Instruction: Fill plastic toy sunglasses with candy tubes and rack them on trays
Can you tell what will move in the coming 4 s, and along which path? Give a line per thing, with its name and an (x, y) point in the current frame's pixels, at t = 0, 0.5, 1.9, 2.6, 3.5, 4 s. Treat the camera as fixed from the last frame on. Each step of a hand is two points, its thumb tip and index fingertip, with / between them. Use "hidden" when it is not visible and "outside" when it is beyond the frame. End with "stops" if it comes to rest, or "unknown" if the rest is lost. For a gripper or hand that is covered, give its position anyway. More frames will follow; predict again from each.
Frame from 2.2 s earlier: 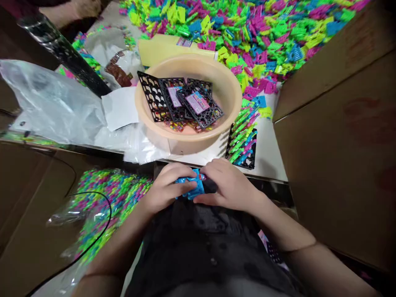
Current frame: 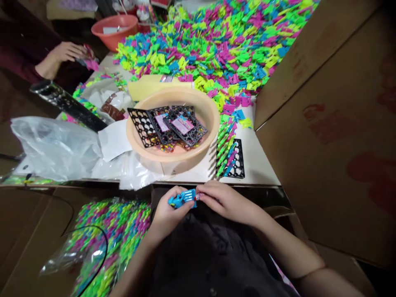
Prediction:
blue plastic toy sunglasses: (184, 198) (272, 127) (244, 137) (241, 139) (226, 139) (226, 139)
left hand: (193, 199)/(187, 199) (169, 162)/(172, 156) (184, 153)/(187, 149) (182, 147)/(183, 147) (173, 171)/(182, 163) (167, 200)/(172, 203)
right hand: (201, 197)/(198, 200) (252, 139)/(250, 138) (236, 142)/(235, 142) (234, 147)/(236, 147) (260, 99)/(246, 102) unknown

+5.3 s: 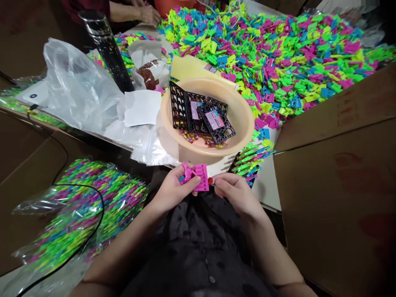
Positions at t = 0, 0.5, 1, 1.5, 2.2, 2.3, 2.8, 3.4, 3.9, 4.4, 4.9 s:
pink plastic toy sunglasses: (196, 177) (200, 183) (202, 185) (200, 191) (199, 194) (201, 190) (289, 165) (259, 163) (257, 162) stops
candy tube with pink label: (213, 181) (220, 189) (221, 192) (219, 201) (217, 201) (222, 197) (276, 170) hidden hidden hidden hidden
left hand: (204, 177)/(198, 175) (209, 183)/(203, 187) (210, 185)/(205, 185) (207, 191)/(208, 187) (211, 194)/(202, 193) (211, 190)/(202, 191) (222, 139)/(220, 136) (216, 149)/(217, 145) (215, 150)/(214, 149) (214, 150)/(212, 149) (219, 128)/(214, 131)
right hand: (216, 181)/(210, 185) (211, 191)/(208, 196) (210, 193)/(204, 195) (213, 205)/(204, 176) (212, 208)/(202, 185) (218, 201)/(212, 184) (269, 167)/(269, 163) (253, 166)/(250, 165) (253, 167)/(248, 166) (253, 167)/(247, 165) (257, 163)/(253, 159)

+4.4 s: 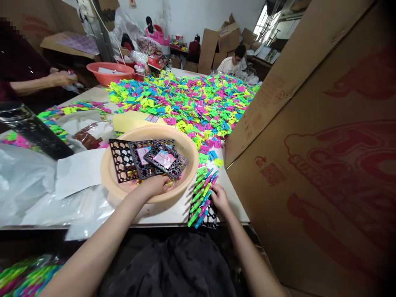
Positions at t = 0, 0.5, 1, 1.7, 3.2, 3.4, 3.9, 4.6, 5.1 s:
blue plastic toy sunglasses: (212, 154) (212, 154) (212, 152) hidden (140, 241) (139, 241) (142, 245) (120, 249) (135, 246)
yellow candy tube with pink label: hidden (155, 167) (136, 219) (155, 238) (156, 221) (155, 223) (158, 228) (154, 248) (151, 229)
left hand: (169, 187)/(169, 186) (157, 171)/(157, 173) (139, 224)/(137, 221) (150, 241)/(157, 228) (130, 242)/(136, 237) (131, 244)/(136, 238) (130, 250)/(138, 245) (127, 245)/(120, 244) (124, 252)/(129, 246)
right hand: (209, 189)/(204, 188) (210, 184)/(207, 181) (209, 154)/(214, 150) unknown

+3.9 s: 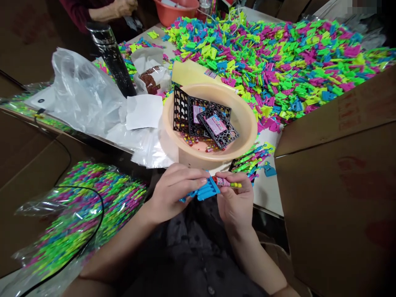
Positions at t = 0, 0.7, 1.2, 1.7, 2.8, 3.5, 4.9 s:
blue plastic toy sunglasses: (204, 190) (182, 185) (195, 186) (202, 185) (219, 188) (297, 173) (268, 169)
yellow candy tube with pink label: (226, 182) (222, 198) (217, 180) (220, 179) (228, 197) hidden hidden
left hand: (200, 189)/(209, 188) (195, 184)/(194, 180) (194, 188)/(199, 185) (196, 188)/(204, 187) (210, 194)/(208, 193) (224, 148)/(223, 148) (221, 150)/(215, 153)
right hand: (220, 188)/(228, 182) (212, 202)/(225, 199) (218, 172)/(215, 181) (222, 177)/(218, 179) (228, 206)/(221, 202) (261, 172)/(258, 171) (249, 172)/(244, 170)

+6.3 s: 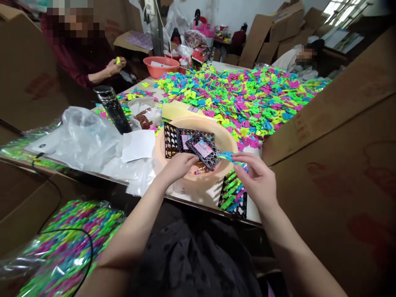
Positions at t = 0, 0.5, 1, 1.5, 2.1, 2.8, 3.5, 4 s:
blue plastic toy sunglasses: (226, 156) (160, 174) (160, 173) (175, 196) (190, 215) (183, 214) (188, 221) (184, 237)
yellow candy tube with pink label: hidden hidden (183, 166) (189, 186) (204, 207) (205, 214) (208, 212) (205, 224)
left hand: (198, 160)/(199, 163) (160, 172)/(155, 170) (156, 171)/(157, 169) (166, 197)/(172, 190) (184, 217)/(194, 214) (181, 216)/(184, 210) (189, 222)/(195, 216) (179, 236)/(194, 231)
right hand: (233, 167)/(230, 162) (192, 171)/(193, 172) (180, 166)/(180, 168) (190, 187)/(187, 198) (204, 210)/(196, 219) (199, 220)/(199, 212) (202, 216)/(195, 222) (196, 229)/(189, 235)

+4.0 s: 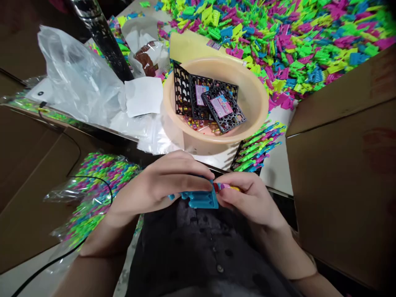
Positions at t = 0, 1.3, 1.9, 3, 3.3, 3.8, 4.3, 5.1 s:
blue plastic toy sunglasses: (200, 196) (198, 196) (192, 184) (262, 157) (263, 158) (265, 153) (264, 156) hidden
yellow candy tube with pink label: (226, 188) (225, 186) (219, 180) hidden hidden hidden hidden hidden
left hand: (199, 199)/(215, 195) (195, 192)/(210, 192) (188, 180)/(199, 178) (224, 138)/(221, 133) (223, 137)/(221, 134) (228, 137)/(222, 133) (229, 134)/(224, 128) unknown
right hand: (216, 193)/(206, 196) (212, 191)/(208, 198) (208, 187)/(211, 194) (258, 160)/(252, 161) (258, 161)/(252, 165) (257, 160)/(251, 166) (275, 162)/(273, 152) (260, 147)/(266, 120)

